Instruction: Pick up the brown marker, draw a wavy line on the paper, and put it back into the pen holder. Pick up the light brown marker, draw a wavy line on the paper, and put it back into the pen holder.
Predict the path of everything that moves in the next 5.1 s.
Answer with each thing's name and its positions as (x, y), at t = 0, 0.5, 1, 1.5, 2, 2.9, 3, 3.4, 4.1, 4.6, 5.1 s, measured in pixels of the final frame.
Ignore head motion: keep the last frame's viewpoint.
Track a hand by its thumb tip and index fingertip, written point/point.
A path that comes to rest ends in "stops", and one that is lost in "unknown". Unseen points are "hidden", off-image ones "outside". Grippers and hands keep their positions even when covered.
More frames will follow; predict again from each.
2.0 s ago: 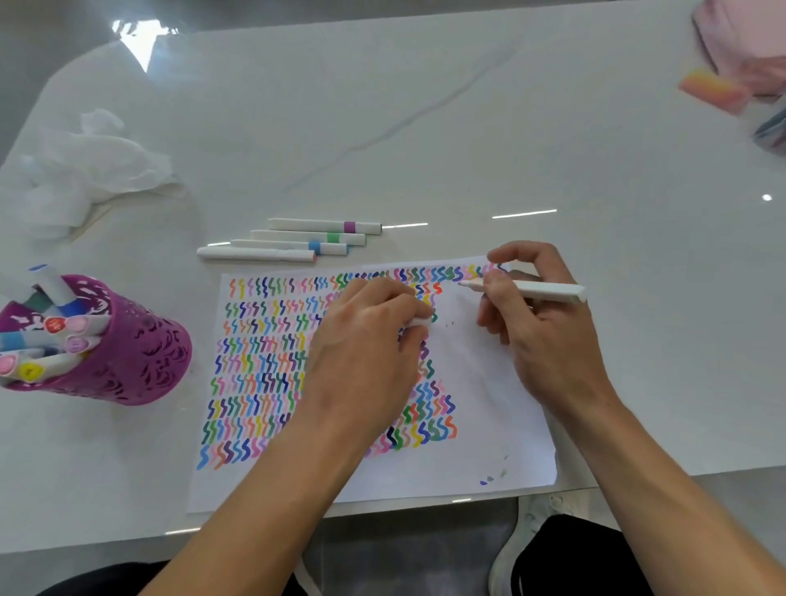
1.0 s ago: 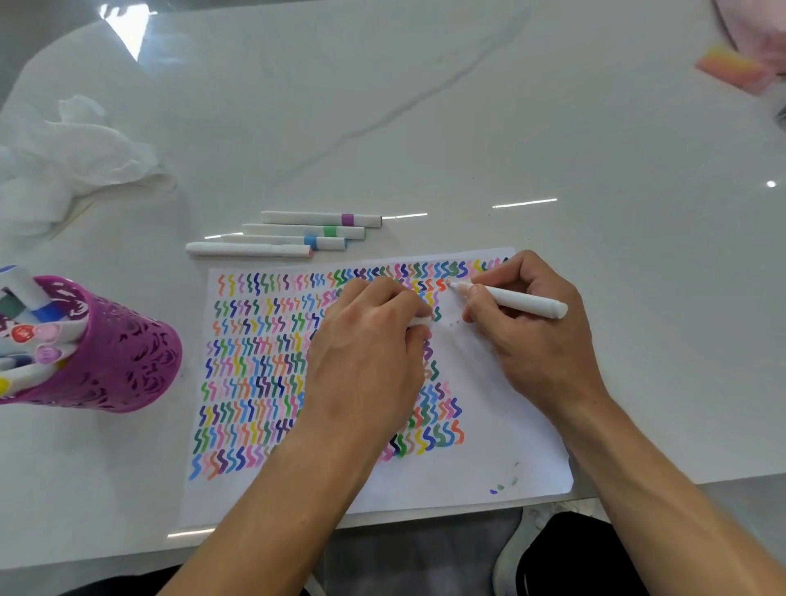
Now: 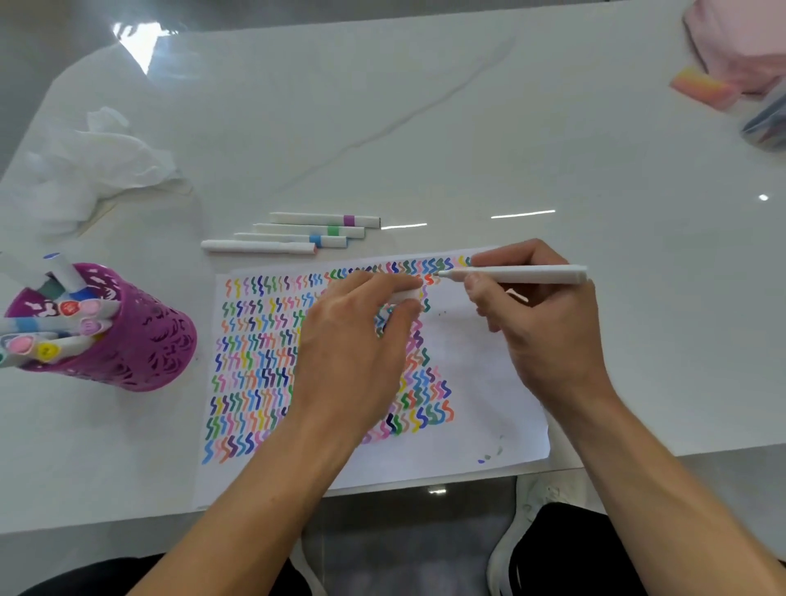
white marker with tan-brown end: (516, 274) (489, 285) (470, 285) (450, 289) (225, 247) (89, 244) (90, 247) (94, 263) (102, 287) stops
left hand: (416, 296)/(422, 279) (395, 312)/(417, 294) (390, 303)/(420, 302) (392, 294)/(413, 293) (225, 231)/(215, 215) (62, 255)/(69, 188) (69, 261)/(82, 207) (137, 266)/(106, 217) (273, 283)/(295, 228) (291, 264)/(303, 245) (302, 255)/(305, 250)
right hand: (470, 271)/(474, 265) (451, 286)/(448, 289) (436, 284)/(431, 296) (424, 287)/(410, 291) (445, 273)/(449, 266) (442, 277)/(448, 262) (442, 277)/(447, 262) (446, 276)/(449, 263) (463, 280)/(463, 272) (467, 281)/(466, 276) (474, 281)/(470, 279)

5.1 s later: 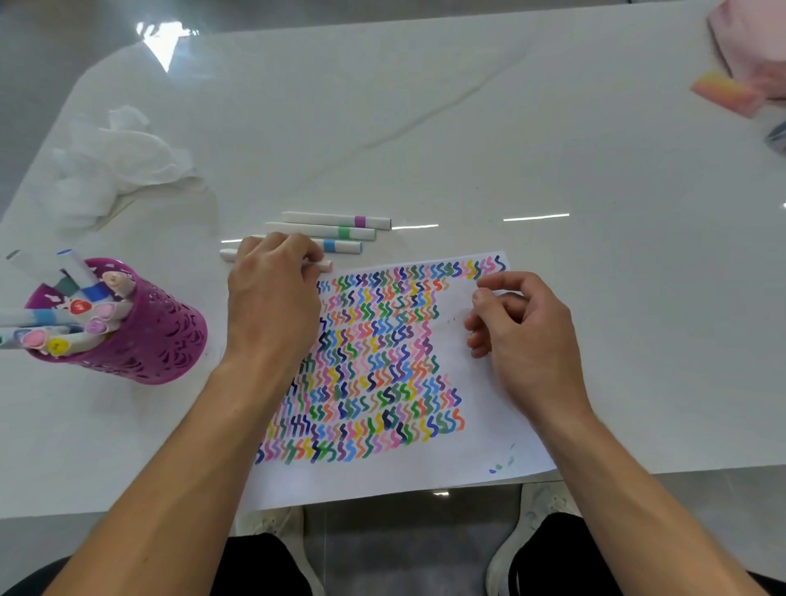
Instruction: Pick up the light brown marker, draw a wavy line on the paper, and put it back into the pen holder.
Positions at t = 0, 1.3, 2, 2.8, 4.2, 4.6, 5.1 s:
white marker with pinkish light brown end: (276, 259) (436, 312) (445, 336) (475, 329) (503, 278) (494, 279) (496, 282)
left hand: (313, 255)/(316, 250) (415, 290)/(422, 270) (423, 315)/(434, 313) (421, 304)/(434, 295) (421, 318)/(430, 307) stops
right hand: (483, 286)/(480, 283) (426, 319)/(430, 292) (423, 330)/(445, 339) (443, 326)/(476, 342) (475, 277)/(479, 277) (466, 277)/(467, 278) (467, 285)/(468, 288)

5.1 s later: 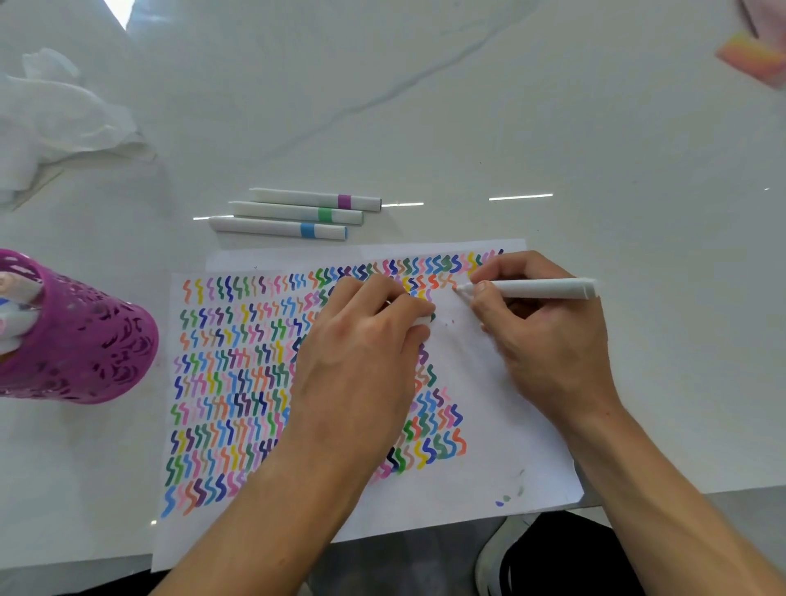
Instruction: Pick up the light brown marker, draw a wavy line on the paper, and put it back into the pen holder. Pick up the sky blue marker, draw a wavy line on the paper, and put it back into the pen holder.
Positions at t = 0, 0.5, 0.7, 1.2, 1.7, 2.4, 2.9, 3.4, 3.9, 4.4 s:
white marker with pinkish light brown end: (528, 289) (566, 284) (564, 291) (550, 316) (515, 293) (489, 290) (188, 230) outside hidden hidden
left hand: (419, 325)/(424, 305) (416, 324)/(421, 303) (423, 311)/(425, 280) (418, 320)/(437, 299) (404, 315)/(435, 309) (410, 292)/(426, 287) (195, 188)/(187, 170) outside outside/(4, 186) (33, 266)/(26, 219)
right hand: (474, 281)/(475, 284) (509, 262)/(528, 251) (501, 273)/(506, 269) (490, 308)/(477, 301) (471, 294)/(460, 298) (468, 289)/(454, 287) (461, 283)/(458, 279) (453, 293)/(452, 285) (470, 281)/(463, 268) (464, 284)/(460, 273)

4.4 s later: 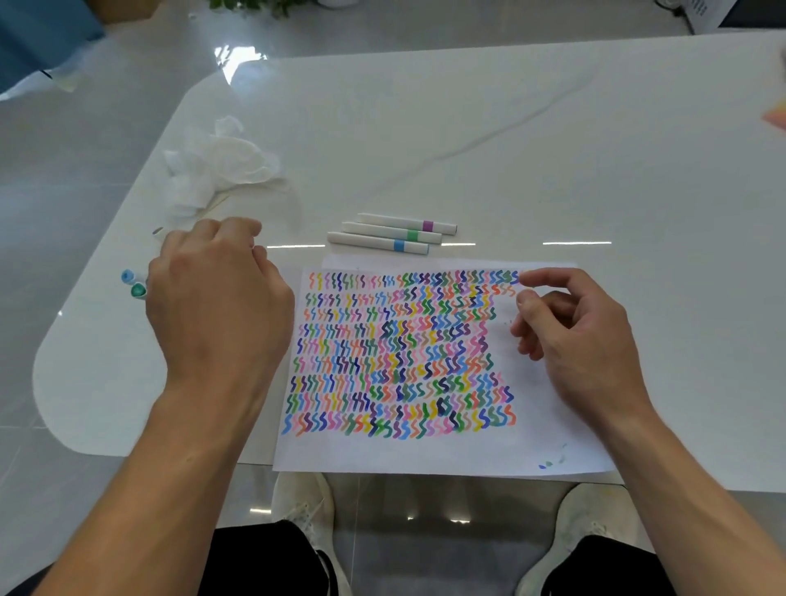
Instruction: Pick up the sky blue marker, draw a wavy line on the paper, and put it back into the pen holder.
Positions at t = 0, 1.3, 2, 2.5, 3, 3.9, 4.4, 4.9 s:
white marker with sky blue band: (378, 243) (370, 248) (446, 235) (523, 299) (518, 326) (533, 336) (556, 304) (543, 300)
left hand: (250, 247)/(245, 221) (393, 274)/(407, 250) (440, 231)/(443, 221) (494, 283)/(493, 260) (483, 312)/(493, 319) (487, 310)/(494, 323) (466, 286)/(470, 295) (467, 310)/(474, 301)
right hand: (524, 288)/(520, 280) (526, 304)/(524, 302) (533, 300)/(531, 295) (496, 304)/(505, 267) (484, 326)/(486, 317) (493, 325)/(525, 353) (533, 306)/(535, 285) (553, 306)/(549, 270)

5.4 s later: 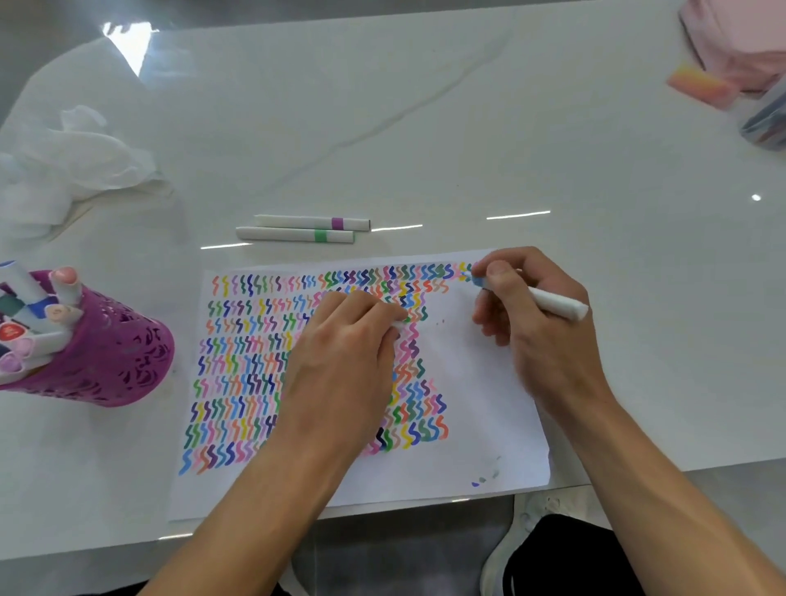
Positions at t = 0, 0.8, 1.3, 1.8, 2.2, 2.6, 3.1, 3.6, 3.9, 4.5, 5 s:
white marker with sky blue band: (533, 296) (503, 303) (506, 305) (528, 295) (514, 280) (507, 272) (462, 286) (457, 293) (420, 279) (112, 225) outside
left hand: (392, 325)/(399, 314) (392, 327)/(399, 312) (391, 331)/(394, 313) (389, 328)/(395, 311) (388, 299)/(394, 279) (380, 305)/(394, 284) (395, 311)/(411, 289) (387, 314)/(403, 293) (375, 290)/(377, 278) (92, 221)/(85, 143) outside
right hand: (494, 263)/(478, 272) (465, 286)/(471, 289) (465, 290)/(475, 299) (483, 281)/(492, 273) (464, 276)/(460, 265) (469, 270)/(450, 274) (435, 287)/(423, 295) (427, 296)/(410, 303) (420, 283)/(410, 292) (416, 299)/(416, 302) (413, 301)/(416, 302)

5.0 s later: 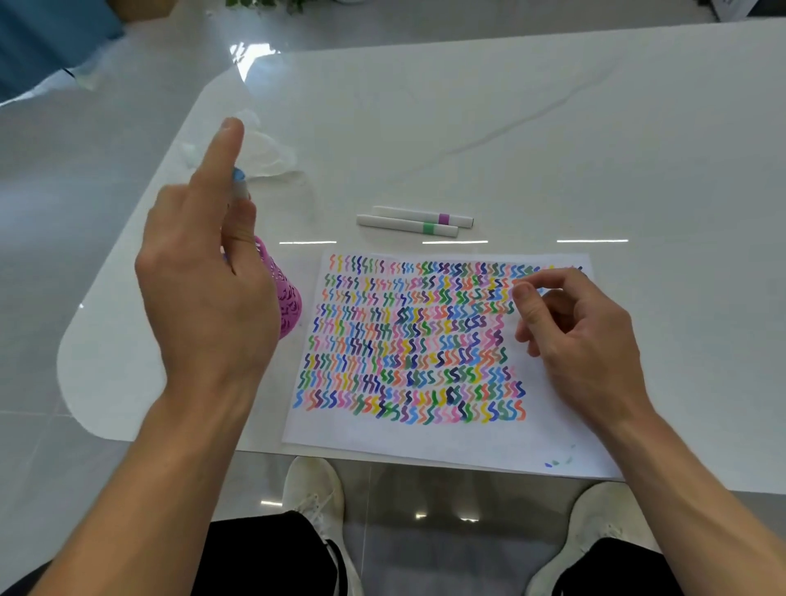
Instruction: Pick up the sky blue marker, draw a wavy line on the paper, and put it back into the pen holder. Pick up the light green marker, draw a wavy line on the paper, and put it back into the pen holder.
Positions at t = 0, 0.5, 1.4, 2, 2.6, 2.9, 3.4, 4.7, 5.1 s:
white marker with sky blue band: (239, 188) (246, 215) (256, 252) stops
white marker with light green band: (408, 225) (408, 225) (408, 225) (405, 229) (420, 251) (464, 236) (499, 258) (549, 337) (552, 337)
left hand: (232, 194)/(221, 120) (273, 240)/(266, 216) (390, 288)/(423, 242) (413, 254)/(431, 214) (420, 244)/(424, 234) (458, 233)/(469, 223) (494, 261)/(522, 206) (510, 317)/(523, 313) (507, 320)/(522, 313)
right hand: (518, 288)/(518, 290) (517, 290)/(512, 287) (541, 287)/(534, 293) (551, 291)/(537, 294) (548, 287)/(533, 292) (533, 287)/(530, 293) (504, 301)/(513, 275) (525, 326)/(569, 354) (525, 325)/(571, 355)

